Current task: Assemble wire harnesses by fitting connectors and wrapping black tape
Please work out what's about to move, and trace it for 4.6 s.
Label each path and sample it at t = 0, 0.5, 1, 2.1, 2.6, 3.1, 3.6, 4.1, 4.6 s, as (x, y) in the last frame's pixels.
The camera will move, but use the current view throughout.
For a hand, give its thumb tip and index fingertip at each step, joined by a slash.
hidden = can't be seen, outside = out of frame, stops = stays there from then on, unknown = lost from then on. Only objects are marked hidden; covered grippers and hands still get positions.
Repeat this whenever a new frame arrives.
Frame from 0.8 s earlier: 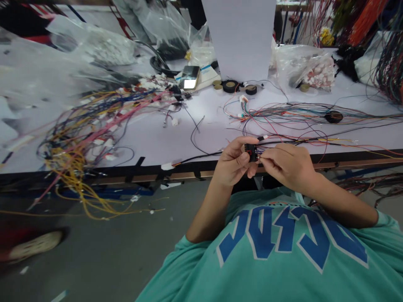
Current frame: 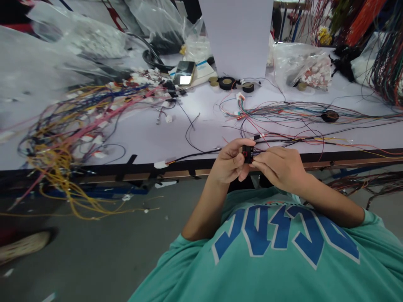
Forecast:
black connector with attached wires: (247, 154) (243, 149) (206, 128) (87, 87) (149, 133) stops
dark blue wire with white connector: hidden hidden hidden hidden hidden (162, 81) (218, 50) (270, 104) (253, 110)
left hand: (243, 157)/(253, 146) (237, 150)/(249, 139) (195, 127)/(205, 116) (78, 80)/(96, 73) (155, 93)/(156, 97) (161, 65)/(157, 69) (211, 54)/(215, 54) (258, 108)/(265, 108) (142, 118)/(147, 118)
right hand: (255, 163)/(254, 166) (257, 154)/(252, 146) (246, 131)/(247, 134) (268, 124)/(275, 129) (269, 124)/(272, 135) (267, 125)/(277, 133) (268, 124)/(271, 133) (283, 104)/(283, 107) (288, 100)/(292, 102)

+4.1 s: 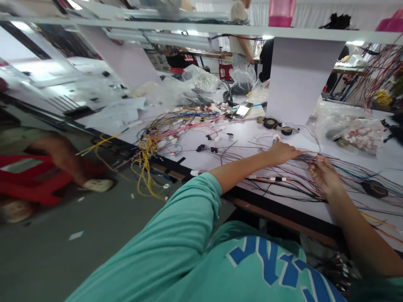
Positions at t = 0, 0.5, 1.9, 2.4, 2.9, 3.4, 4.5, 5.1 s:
dark blue wire with white connector: (302, 154) (285, 152) (327, 151) (341, 150) (347, 153) (348, 162) (331, 156) (343, 160)
left hand: (290, 153)/(297, 154) (202, 136)/(204, 136) (191, 119)/(182, 118) (263, 158)/(260, 157) (274, 170)/(277, 164) (317, 162)/(313, 164) (309, 143)/(307, 145) (331, 173)/(332, 158)
right hand: (316, 159)/(316, 160) (322, 156)/(327, 158) (389, 159)/(390, 159) outside outside/(401, 161) (393, 159)/(379, 159) (380, 177)/(372, 167) (370, 165)/(365, 159)

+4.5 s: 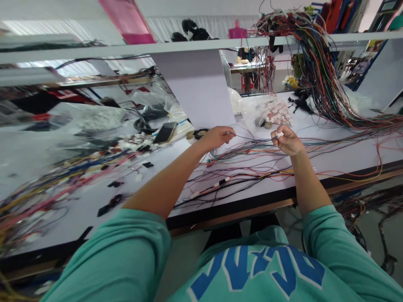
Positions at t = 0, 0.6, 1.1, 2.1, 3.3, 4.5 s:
black connector with attached wires: (103, 211) (103, 211) (103, 211) (103, 211) hidden (45, 212)
dark blue wire with white connector: (252, 138) (261, 138) (253, 134) (244, 128) (247, 152) (211, 175)
left hand: (233, 136)/(236, 138) (257, 152)/(259, 139) (247, 124)/(251, 137) (191, 103)/(209, 129) (160, 166)/(169, 164) (85, 209)/(84, 189)
right hand: (279, 139)/(279, 133) (273, 133)/(273, 130) (269, 138)/(271, 133) (276, 134)/(280, 132) (291, 122)/(292, 114) (156, 187)/(153, 187)

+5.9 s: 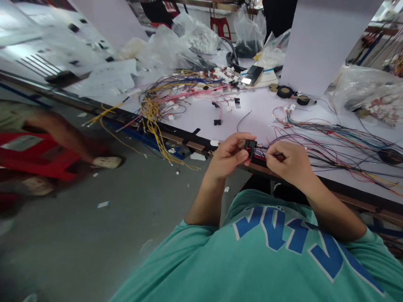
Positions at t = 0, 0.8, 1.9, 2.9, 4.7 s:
black connector with attached wires: (249, 149) (255, 152) (262, 152) (249, 131) hidden
dark blue wire with white connector: (327, 164) (330, 163) (333, 164) hidden (308, 143)
left hand: (249, 156)/(255, 140) (255, 157)/(260, 144) (262, 155)/(265, 147) (247, 133)/(254, 126) unknown
right hand: (269, 158)/(269, 163) (269, 161)/(269, 165) (270, 158)/(271, 163) (252, 151)/(256, 143) (379, 166)/(377, 159)

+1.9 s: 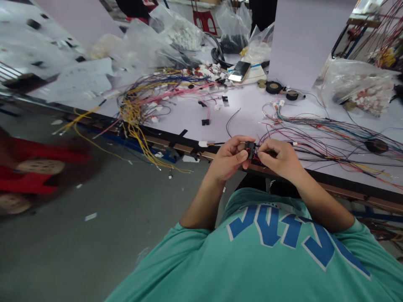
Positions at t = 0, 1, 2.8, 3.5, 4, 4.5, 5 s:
black connector with attached wires: (250, 150) (236, 129) hidden (185, 105) (173, 99) (170, 100) (181, 103)
dark blue wire with white connector: (321, 157) hidden (301, 138) (319, 123) (326, 82) (301, 39) (248, 114)
left hand: (249, 153)/(253, 144) (232, 132)/(240, 124) unknown
right hand: (259, 156)/(261, 160) (241, 149)/(245, 141) (366, 155)/(365, 149) outside outside (292, 40)/(296, 37) (241, 115)/(241, 115)

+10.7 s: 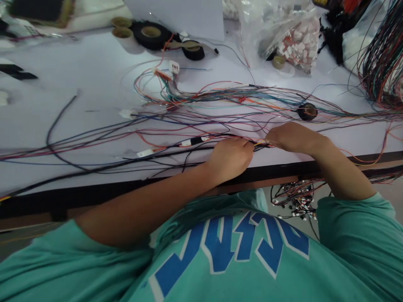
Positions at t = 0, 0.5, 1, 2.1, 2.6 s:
black sleeved cable with white plug: (154, 157) (155, 156) (156, 157) (172, 151) (171, 151)
left hand: (250, 151)/(247, 153) (247, 152)/(247, 154) (246, 151)/(247, 153) (259, 153)/(260, 157) (258, 154)/(259, 156)
right hand: (271, 141)/(270, 146) (271, 144)/(269, 149) (267, 141)/(272, 146) (276, 141)/(273, 141) (273, 140)/(280, 135)

